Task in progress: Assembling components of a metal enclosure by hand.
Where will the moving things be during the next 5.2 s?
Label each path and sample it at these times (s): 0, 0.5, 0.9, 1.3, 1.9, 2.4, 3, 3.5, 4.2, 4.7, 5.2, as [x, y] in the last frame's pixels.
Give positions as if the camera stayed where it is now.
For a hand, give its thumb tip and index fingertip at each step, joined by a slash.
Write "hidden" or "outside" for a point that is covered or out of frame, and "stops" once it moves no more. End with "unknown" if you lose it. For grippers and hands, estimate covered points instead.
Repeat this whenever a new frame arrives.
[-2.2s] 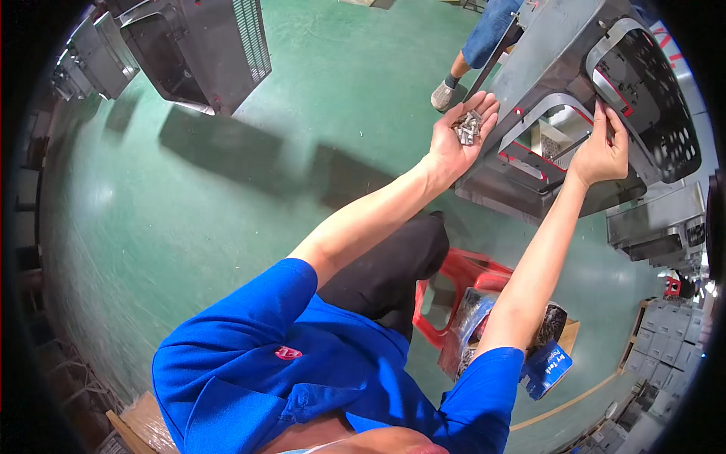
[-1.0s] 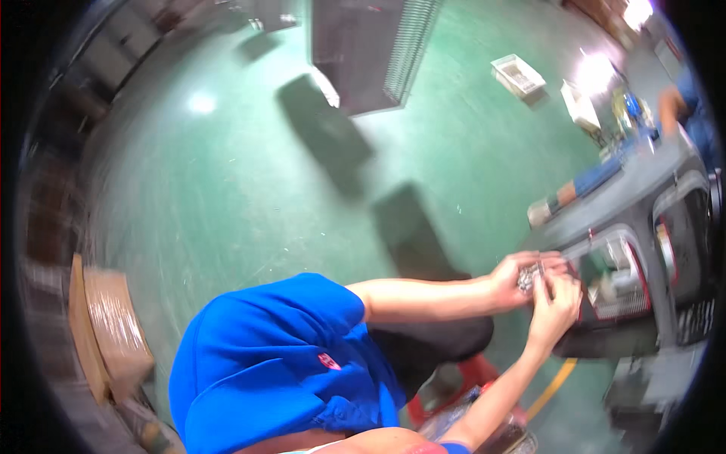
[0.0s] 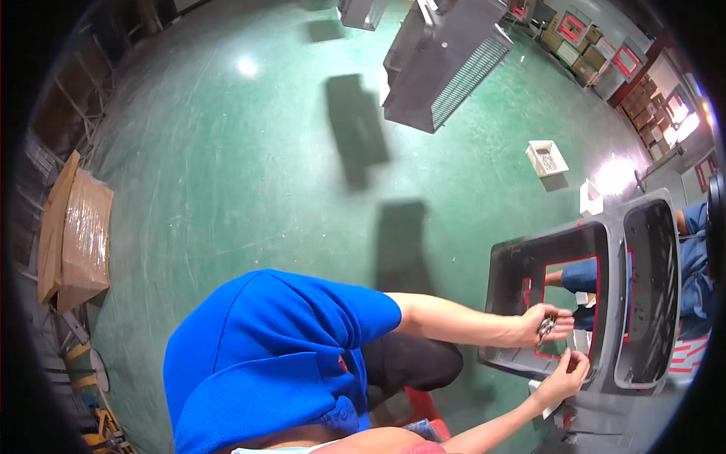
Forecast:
handful of small metal screws: [547, 327] [573, 301] [584, 308] [585, 309] [586, 306] [585, 313] [588, 315] [543, 340] [517, 363] hidden hidden
gray metal enclosure with red-edged window: [590, 295] [590, 295] [603, 307] [599, 310] [601, 310] [592, 294] [596, 295] [599, 300] [599, 300] [600, 298] [594, 298]
left hand: [558, 310]/[571, 312] [583, 284]/[594, 288] [595, 293]/[605, 298] [596, 293]/[605, 299] [596, 293]/[604, 298] [595, 295]/[598, 300] [597, 296]/[607, 304] [556, 328]/[564, 335] [531, 353]/[539, 357] [540, 347]/[547, 345] [547, 356]/[546, 358]
right hand: [570, 351]/[573, 354] [582, 359]/[587, 355] [618, 361]/[621, 362] [617, 363]/[618, 367] [617, 356]/[619, 357] [617, 359]/[619, 363] [623, 351]/[620, 357] [541, 358]/[548, 352] [519, 377]/[526, 374] [534, 396]/[538, 392] [536, 399]/[539, 399]

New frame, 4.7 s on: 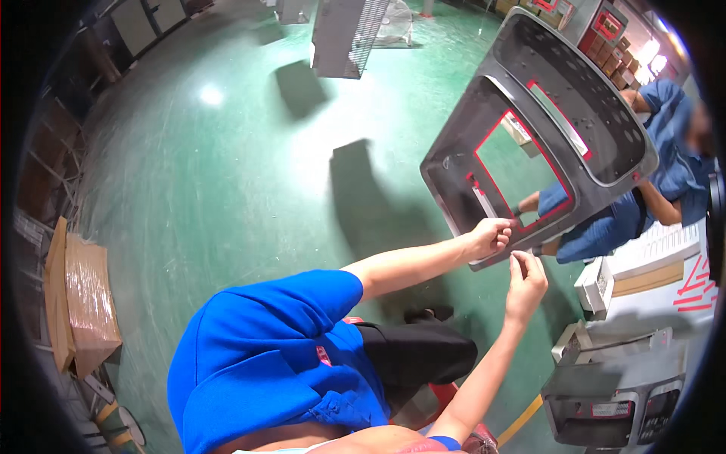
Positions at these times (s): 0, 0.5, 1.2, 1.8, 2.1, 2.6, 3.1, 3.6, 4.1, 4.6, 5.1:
gray metal enclosure with red-edged window: [539, 142] [531, 145] [534, 142] [512, 152] [516, 166] [502, 168] [497, 180] [506, 158] [514, 122] stops
small metal screw: [513, 253] [521, 266] [528, 259] [534, 263] [536, 264] [483, 249] [484, 259] hidden hidden hidden hidden
left hand: [509, 223]/[517, 222] [521, 231]/[522, 234] [530, 243]/[533, 248] [454, 250]/[453, 251] [452, 234]/[447, 235] [443, 234]/[438, 236] [445, 253]/[452, 241] [445, 250]/[450, 244] [478, 222]/[472, 230] [486, 215]/[482, 232] [482, 213]/[479, 230]
right hand: [514, 260]/[517, 255] [523, 269]/[526, 269] [529, 265]/[533, 262] [523, 251]/[527, 248] [540, 267]/[542, 263] [483, 250]/[486, 250] [485, 260]/[483, 265] [486, 256]/[479, 269] [465, 232]/[468, 226] [474, 227]/[478, 224] [485, 223]/[487, 223]

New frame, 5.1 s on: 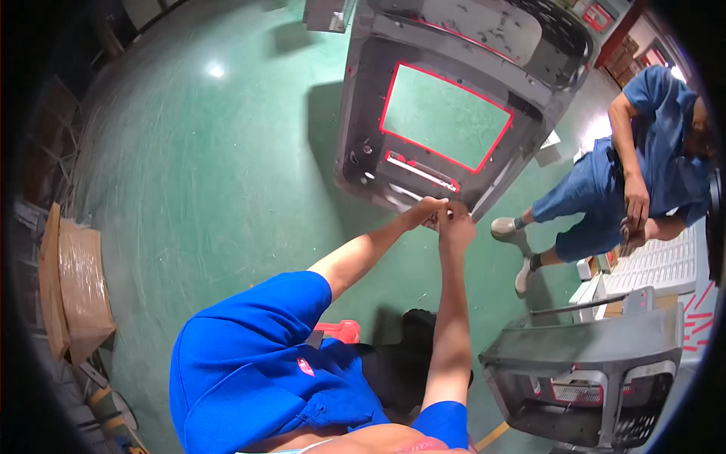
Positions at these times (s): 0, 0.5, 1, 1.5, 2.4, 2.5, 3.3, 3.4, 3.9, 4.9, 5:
gray metal enclosure with red-edged window: [459, 96] [452, 105] [447, 91] [448, 94] [424, 172] stops
gray metal enclosure with red-edged window: [584, 375] [584, 375] [584, 375] [584, 375] [584, 375] [584, 375] [584, 375] [584, 375] [538, 409] [537, 398] [545, 401]
left hand: [447, 199]/[443, 216] [440, 224]/[449, 227] [443, 227]/[453, 232] [439, 218]/[446, 219] [449, 326]/[457, 327] [451, 329]/[459, 333] [463, 374]/[468, 381] [461, 372]/[468, 376] [508, 359]/[518, 348] [497, 368]/[508, 349] [494, 367]/[507, 349]
right hand: [445, 207]/[448, 208] [530, 160]/[530, 155] [530, 152]/[536, 144] [519, 235]/[528, 228] [444, 347]/[449, 341] [444, 348]/[449, 342] [505, 398]/[507, 391] [527, 390]/[530, 383] [639, 324]/[644, 315] [535, 369]/[543, 369] [497, 371]/[505, 370]

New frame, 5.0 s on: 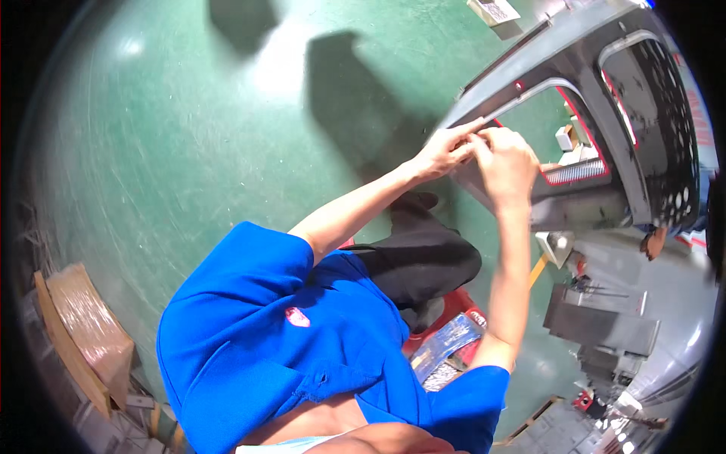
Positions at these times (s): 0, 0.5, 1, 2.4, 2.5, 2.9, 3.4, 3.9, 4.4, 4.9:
gray metal enclosure with red-edged window: [573, 125] [563, 85] [553, 50] [536, 59] [536, 59] [527, 51] [518, 51] [516, 61] [522, 25] [489, 14]
small metal screw: hidden [545, 102] [587, 70] [570, 52] [570, 51] [573, 49] [559, 34] hidden hidden hidden
left hand: [471, 143]/[479, 115] [463, 145]/[468, 110] [466, 151]/[467, 114] [457, 156]/[461, 120] [457, 157]/[461, 121] [458, 157]/[461, 120] [457, 156]/[456, 121] [441, 138]/[443, 116] [462, 111]/[467, 134] [449, 110]/[463, 95]
right hand: [475, 133]/[486, 133] [548, 107]/[555, 106] [589, 69]/[594, 72] [573, 62]/[577, 60] [573, 60]/[578, 58] [573, 54]/[580, 53] [561, 42]/[568, 43] [499, 107]/[505, 98] [471, 139]/[471, 137] [584, 53]/[589, 46]

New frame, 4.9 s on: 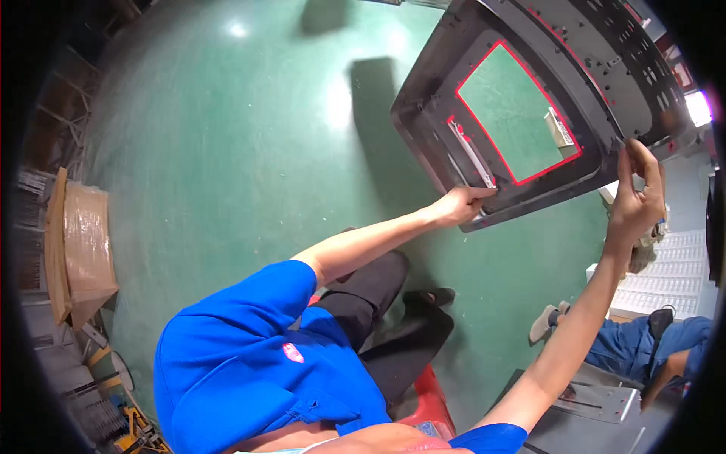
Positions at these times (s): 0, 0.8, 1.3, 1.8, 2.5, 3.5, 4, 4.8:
gray metal enclosure with red-edged window: [533, 102] [504, 113] [510, 116] [480, 99] outside outside outside outside
left hand: [475, 203]/[494, 191] [459, 190]/[484, 183] [460, 190]/[484, 184] [418, 138]/[434, 146] [423, 28]/[457, 42] outside outside outside
right hand: [621, 148]/[627, 137] [606, 64]/[596, 59] [611, 59]/[601, 52] [539, 76]/[519, 57] [436, 44]/[431, 32] outside outside outside

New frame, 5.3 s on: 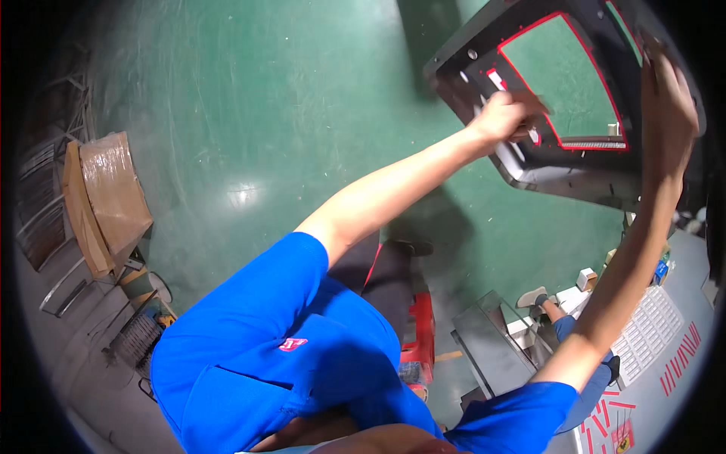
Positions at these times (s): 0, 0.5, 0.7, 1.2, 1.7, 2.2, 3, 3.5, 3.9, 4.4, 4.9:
handful of small metal screws: hidden hidden hidden hidden [455, 340] hidden hidden [416, 350] [414, 352] [444, 360] [457, 357]
gray metal enclosure with red-edged window: [561, 91] [525, 345] stops
gray metal enclosure with red-edged window: [493, 346] [493, 346] [493, 346] [493, 346] [493, 346] [505, 411] [504, 394] [490, 380] [490, 380] [490, 380] [487, 375]
small metal screw: hidden hidden hidden hidden [498, 421] [515, 433] [525, 432] hidden hidden hidden hidden
left hand: [538, 106]/[550, 122] [454, 228]/[460, 239] [455, 264]/[452, 270] [450, 310]/[452, 317] [468, 344]/[471, 344] [472, 363]/[484, 357] [475, 367]/[483, 360] [432, 348]/[434, 348] [431, 353]/[426, 353] [454, 362]/[456, 362] [468, 360]/[465, 361]
right hand: [645, 69]/[648, 50] [434, 252]/[441, 246] [442, 279]/[447, 277] [440, 334]/[443, 336] [490, 419]/[494, 422] [511, 431]/[510, 437] [521, 429]/[521, 435] [420, 355]/[430, 357] [418, 357]/[423, 360] [449, 386]/[451, 388] [458, 377]/[458, 377]

